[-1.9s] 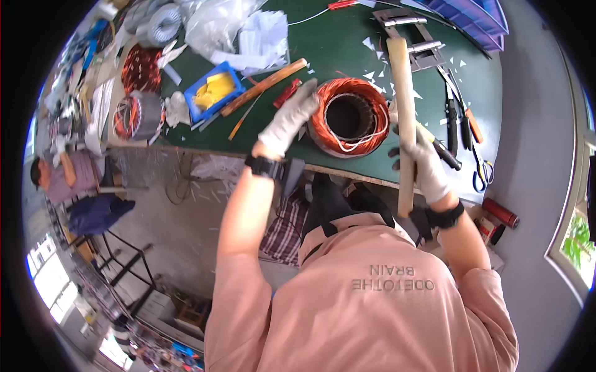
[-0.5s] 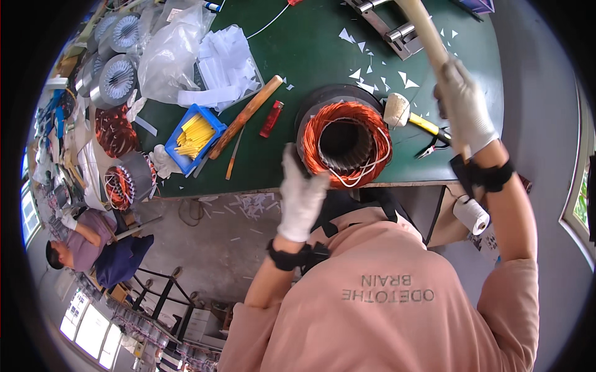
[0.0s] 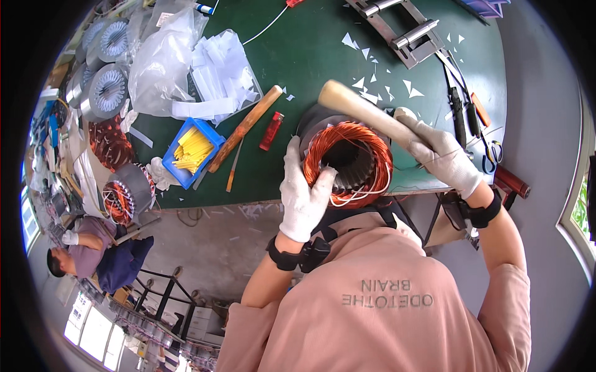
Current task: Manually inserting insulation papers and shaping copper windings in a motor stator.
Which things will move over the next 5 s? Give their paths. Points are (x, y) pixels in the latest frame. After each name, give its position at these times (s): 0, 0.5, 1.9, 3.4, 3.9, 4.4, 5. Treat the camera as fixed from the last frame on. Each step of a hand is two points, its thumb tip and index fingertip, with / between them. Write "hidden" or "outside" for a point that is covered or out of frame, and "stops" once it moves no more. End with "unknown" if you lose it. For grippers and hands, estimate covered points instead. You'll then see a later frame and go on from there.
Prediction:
motor stator with copper windings: (345, 158) (338, 163) (351, 160) (360, 162) (361, 165) (354, 164) (363, 157)
long pale wooden stick: (396, 130) (394, 130) (411, 118) (414, 142) (440, 103) (412, 135) (419, 106)
left hand: (326, 172)/(295, 139) (292, 145)/(294, 135) (337, 167)/(305, 133) (323, 164)/(312, 143) (315, 158)/(313, 131) (313, 166)/(311, 150) (311, 161)/(311, 151)
right hand: (404, 143)/(397, 118) (389, 130)/(393, 132) (438, 124)/(426, 106) (422, 162)/(417, 140) (451, 125)/(442, 108) (434, 149)/(419, 121) (441, 120)/(427, 92)

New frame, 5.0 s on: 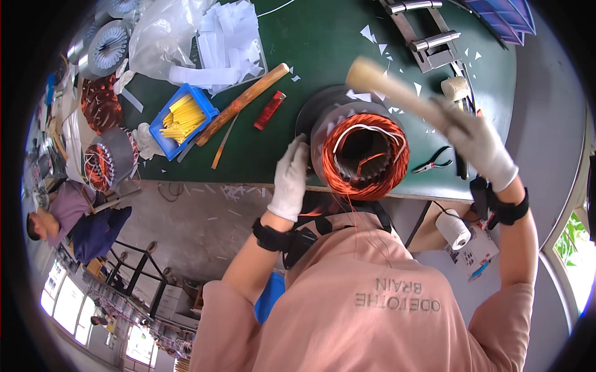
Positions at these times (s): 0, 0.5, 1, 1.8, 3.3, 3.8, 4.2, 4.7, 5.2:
motor stator with copper windings: (359, 152) (355, 146) (355, 144) (354, 142) (373, 170) (366, 162) (343, 142) (352, 139) (348, 136)
long pale wooden stick: (426, 110) (399, 109) (411, 126) (397, 157) (412, 162) (419, 150) (398, 117) (460, 94) (418, 110)
round black turntable base: (343, 130) (340, 140) (346, 159) (347, 159) (382, 171) (375, 164) hidden hidden hidden
left hand: (305, 148)/(306, 138) (293, 122)/(297, 113) (301, 194)/(300, 170) (298, 205)/(300, 186) (353, 171)/(339, 146) (332, 177)/(332, 172) (341, 166)/(294, 152) (338, 160)/(299, 128) (326, 143)/(295, 112)
right hand: (447, 127)/(437, 98) (426, 129)/(407, 93) (425, 147)/(414, 117) (405, 173)/(395, 147) (422, 158)/(407, 143) (421, 157)/(412, 156) (401, 125)/(398, 123) (445, 97)/(438, 104) (421, 114)/(419, 112)

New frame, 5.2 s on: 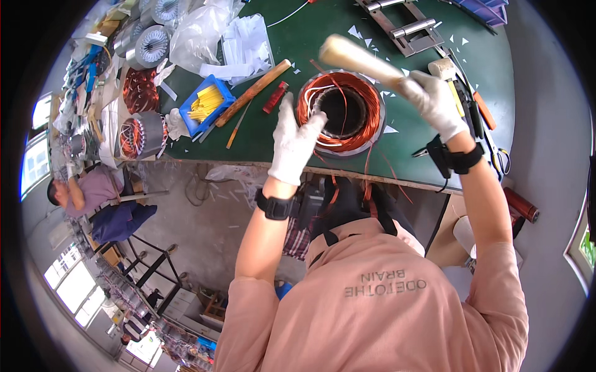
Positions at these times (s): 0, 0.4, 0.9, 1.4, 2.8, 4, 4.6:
motor stator with copper windings: (340, 113) (346, 112) (346, 108) (346, 113) (344, 116) (341, 110) (352, 121)
long pale wooden stick: (400, 83) (441, 68) (445, 94) (435, 82) (420, 101) (394, 93) (392, 75)
left hand: (318, 116)/(294, 94) (332, 122)/(307, 100) (344, 151)/(318, 122) (327, 128)/(306, 94) (325, 134)/(297, 110) (296, 91)/(314, 90) (303, 133)/(309, 113)
right hand: (399, 81)/(406, 89) (443, 67)/(432, 76) (445, 92)/(431, 104) (435, 74)/(423, 94) (418, 104)/(409, 114) (389, 96)/(398, 105) (388, 74)/(412, 82)

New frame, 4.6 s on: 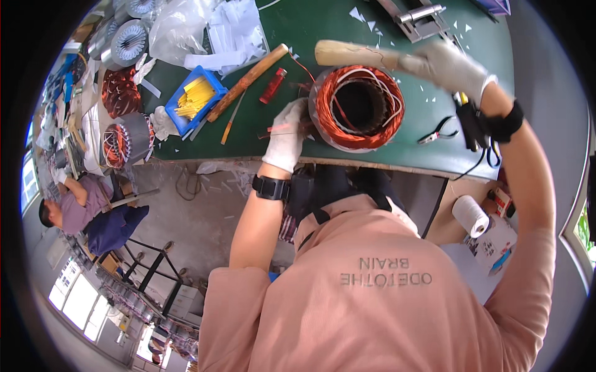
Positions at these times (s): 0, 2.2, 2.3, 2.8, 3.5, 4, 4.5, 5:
motor stator with copper windings: (357, 108) (358, 109) (358, 109) (356, 104) (354, 102) (367, 112) (361, 107) (350, 119)
long pale wooden stick: (400, 62) (428, 108) stops
round black turntable base: hidden (353, 141) (353, 141) (364, 116) (355, 110) (345, 107) stops
left hand: (303, 122)/(309, 100) (274, 48)/(290, 36) (277, 96)/(282, 64) (359, 148)/(345, 126) (363, 145)/(355, 129) (368, 110)/(363, 90) (355, 124)/(364, 118) (167, 95)/(194, 76)
right hand: (398, 62)/(420, 70) (357, 226)/(363, 221) (353, 229)/(360, 225) (358, 200)/(365, 196) (377, 189)/(372, 190) (377, 215)/(367, 213) (374, 205)/(365, 200) (399, 190)/(395, 190)

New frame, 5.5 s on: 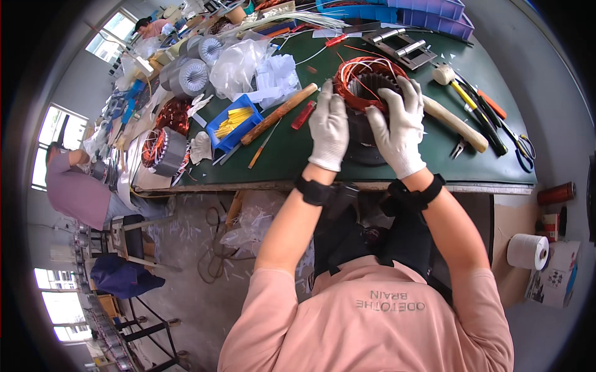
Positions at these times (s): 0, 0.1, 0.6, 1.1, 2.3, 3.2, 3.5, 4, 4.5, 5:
motor stator with copper windings: (369, 99) (370, 98) (367, 96) (371, 97) (382, 97) (368, 101) stops
left hand: (332, 98)/(328, 84) (342, 99)/(331, 84) (374, 146)/(374, 140) (384, 122)/(378, 86) (362, 113)/(367, 97) (347, 153)/(345, 133) (291, 171)/(287, 162) (296, 159)/(291, 151) (244, 82)/(247, 77) (248, 103)/(251, 101)
right hand: (378, 107)/(387, 93) (384, 99)/(386, 94) (389, 134)/(389, 113) (413, 131)/(411, 122) (396, 145)/(392, 136) (422, 133)/(423, 129) (483, 161)/(493, 157) (397, 160)/(397, 148) (389, 165)/(390, 154) (387, 167)/(388, 154)

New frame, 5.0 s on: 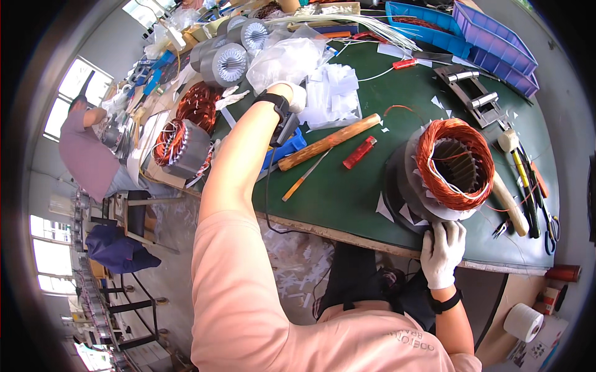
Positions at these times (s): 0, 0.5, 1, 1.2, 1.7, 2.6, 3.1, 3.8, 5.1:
motor stator with copper windings: (447, 170) (447, 170) (447, 170) (447, 170) (452, 178) (438, 173) (442, 175) (435, 161) (441, 168)
stack of white insulation paper strips: hidden (340, 196) (389, 306) (395, 302) (494, 179) (487, 163) (495, 162) (480, 117) (446, 111)
single white insulation paper strip: hidden hidden (419, 267) (482, 230) (471, 210) (468, 195) (467, 197) (472, 186) (475, 139)
left hand: (291, 111)/(293, 109) (346, 194)/(353, 177) (409, 302)/(414, 289) (410, 301)/(411, 293) (486, 184)/(491, 170) (477, 181)/(477, 175) (489, 180)/(485, 175) (483, 136)/(477, 128) (445, 122)/(446, 115)
right hand: (431, 233)/(437, 221) (424, 238)/(428, 228) (434, 252)/(426, 258) (492, 223)/(481, 219) (472, 216)/(465, 221) (464, 204)/(464, 214) (462, 206)/(464, 216) (470, 190)/(471, 199) (494, 168)/(484, 151)

